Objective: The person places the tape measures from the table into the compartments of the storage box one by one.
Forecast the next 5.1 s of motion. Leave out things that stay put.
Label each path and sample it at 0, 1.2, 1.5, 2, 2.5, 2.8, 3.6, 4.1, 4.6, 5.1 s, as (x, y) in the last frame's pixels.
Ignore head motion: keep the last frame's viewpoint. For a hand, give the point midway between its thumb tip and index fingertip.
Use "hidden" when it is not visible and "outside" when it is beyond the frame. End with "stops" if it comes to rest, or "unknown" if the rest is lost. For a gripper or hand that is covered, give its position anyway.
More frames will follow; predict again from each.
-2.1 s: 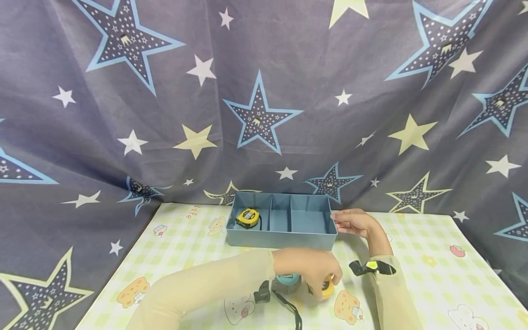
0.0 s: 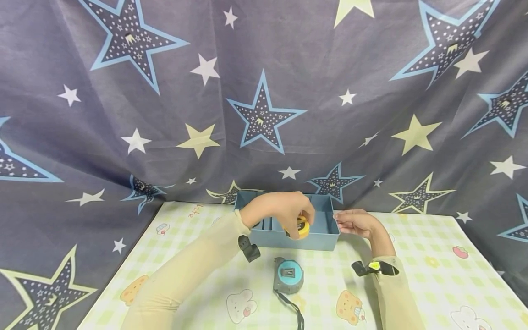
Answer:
small orange-yellow tape measure: (300, 228) (295, 208) (293, 208) (291, 209) stops
left hand: (297, 232) (292, 213) (290, 211) (288, 212) stops

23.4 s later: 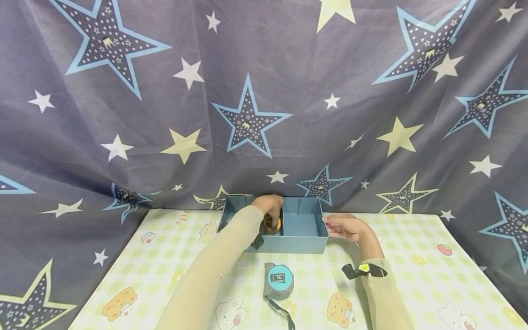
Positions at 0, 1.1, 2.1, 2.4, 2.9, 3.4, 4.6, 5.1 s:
left hand: (269, 222) (279, 213) (287, 258) (287, 264) (283, 280) (278, 286) (276, 286) (279, 279)

